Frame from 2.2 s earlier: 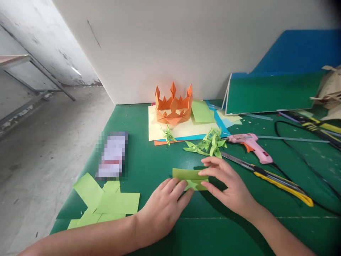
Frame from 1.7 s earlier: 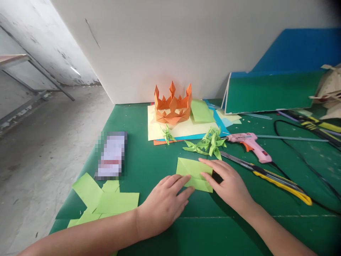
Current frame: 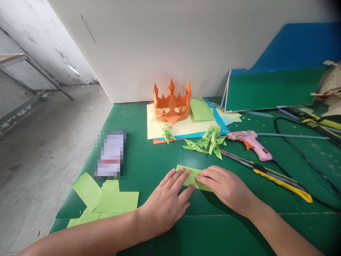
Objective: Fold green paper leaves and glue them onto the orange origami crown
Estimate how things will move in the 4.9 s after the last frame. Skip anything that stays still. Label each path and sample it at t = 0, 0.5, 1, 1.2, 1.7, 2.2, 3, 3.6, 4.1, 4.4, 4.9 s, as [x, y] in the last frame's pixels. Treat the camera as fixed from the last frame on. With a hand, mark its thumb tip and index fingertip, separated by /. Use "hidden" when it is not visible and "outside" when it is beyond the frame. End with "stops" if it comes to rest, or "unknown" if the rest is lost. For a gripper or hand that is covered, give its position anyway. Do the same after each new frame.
right hand: [207, 182]/[196, 180] [208, 181]/[197, 181] [208, 182]/[195, 179] [207, 183]/[195, 179] [207, 184]/[194, 179] [214, 183]/[201, 180] [217, 181]/[204, 178] [205, 185]/[196, 177] [208, 180]/[197, 175] [205, 180]/[184, 171] [208, 177]/[187, 171]

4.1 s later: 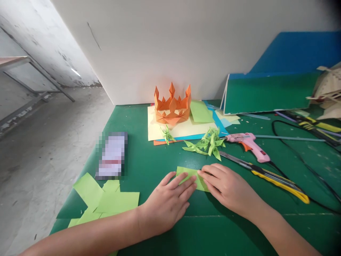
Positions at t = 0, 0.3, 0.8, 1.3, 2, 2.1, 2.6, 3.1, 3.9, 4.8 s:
folded green paper sheet: [194, 179] [193, 181] [192, 181] [191, 180] [193, 184] [193, 183] [189, 179] [193, 178] [195, 175] [200, 169]
left hand: [189, 203]/[198, 187] [189, 205]/[197, 187] [187, 206]/[194, 188] [187, 205]/[194, 187] [184, 187]/[186, 176] [185, 184]/[185, 176] [198, 174]/[197, 171] [198, 174]/[195, 164] [198, 173]/[190, 167] [202, 185]/[195, 184]
right hand: [207, 179]/[197, 175] [204, 180]/[184, 171] [207, 177]/[187, 171] [207, 177]/[194, 166] [199, 179]/[194, 172] [200, 177]/[197, 168] [208, 172]/[211, 151] [202, 179]/[192, 172] [199, 178]/[203, 188] [205, 177]/[206, 181]

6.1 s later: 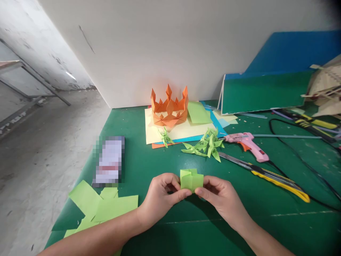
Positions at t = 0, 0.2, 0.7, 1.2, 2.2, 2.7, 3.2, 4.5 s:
folded green paper sheet: [191, 181] [189, 179] [190, 192] [191, 196] [192, 199] [193, 203] [191, 190] [188, 187]
left hand: [192, 192]/[176, 194] [190, 188]/[175, 187] [191, 189]/[187, 189] [191, 186]/[184, 193] [192, 191]/[189, 199] [192, 193]/[187, 205] [187, 185]/[188, 194] [185, 179]/[182, 191]
right hand: [194, 190]/[196, 192] [193, 182]/[195, 184] [192, 187]/[196, 189] [192, 186]/[195, 194] [192, 187]/[196, 195] [191, 188]/[195, 197] [195, 184]/[197, 191] [190, 188]/[201, 204]

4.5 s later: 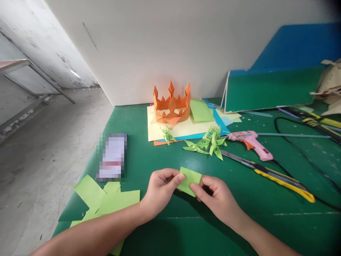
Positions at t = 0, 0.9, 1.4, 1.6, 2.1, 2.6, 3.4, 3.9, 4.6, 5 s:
folded green paper sheet: [189, 182] [191, 188] [191, 179] [192, 178] [201, 167] [193, 174] [190, 177] [186, 173] [186, 175] [187, 177]
left hand: [186, 175]/[183, 186] [188, 179]/[189, 187] [195, 189]/[190, 181] [194, 187]/[190, 185] [181, 173]/[176, 177] [184, 179]/[175, 176] [176, 178]/[181, 181] [181, 184]/[183, 185] stops
right hand: [191, 184]/[201, 199] [194, 183]/[200, 192] [191, 183]/[193, 187] [192, 182]/[192, 185] [200, 174]/[204, 183] [195, 179]/[203, 189] [201, 180]/[198, 183] [193, 188]/[191, 188] [193, 185]/[192, 190] [192, 184]/[198, 192]

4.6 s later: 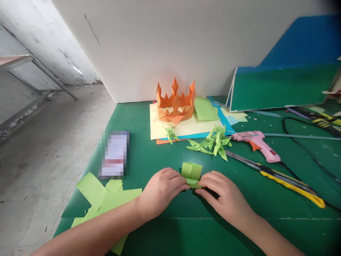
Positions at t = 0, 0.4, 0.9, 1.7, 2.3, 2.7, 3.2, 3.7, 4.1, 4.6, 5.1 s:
folded green paper sheet: [191, 176] [192, 178] [191, 178] [191, 178] [190, 179] [190, 179] [190, 180] [191, 179] [191, 179] [193, 178] [197, 184]
left hand: [189, 185]/[188, 187] [189, 185]/[186, 186] [187, 183]/[184, 183] [183, 183]/[185, 188] [182, 198]/[192, 193] [177, 201]/[189, 196] [178, 200]/[187, 199] [173, 192]/[182, 196] [173, 189]/[181, 196] [188, 187]/[190, 186] [193, 198]/[197, 195]
right hand: [198, 187]/[197, 192] [197, 186]/[203, 194] [197, 185]/[204, 192] [196, 185]/[201, 188] [196, 184]/[204, 190] [196, 183]/[205, 191] [200, 189]/[209, 193] [200, 190]/[190, 190] [203, 191]/[193, 194] [200, 176]/[196, 160] [200, 175]/[195, 167]

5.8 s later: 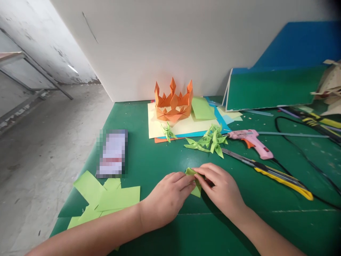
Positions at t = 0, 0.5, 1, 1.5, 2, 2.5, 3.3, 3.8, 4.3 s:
left hand: [187, 193]/[197, 186] [187, 190]/[195, 185] [189, 191]/[197, 184] [187, 193]/[196, 185] [187, 192]/[196, 184] [190, 194]/[198, 186] [187, 204]/[195, 188] [186, 204]/[194, 188] [191, 190]/[193, 191]
right hand: [199, 174]/[192, 171] [201, 181]/[193, 179] [203, 183]/[194, 182] [203, 183]/[196, 186] [203, 185]/[193, 185] [204, 185]/[195, 188] [203, 184]/[188, 176] [198, 182]/[187, 176] [198, 181]/[192, 174]

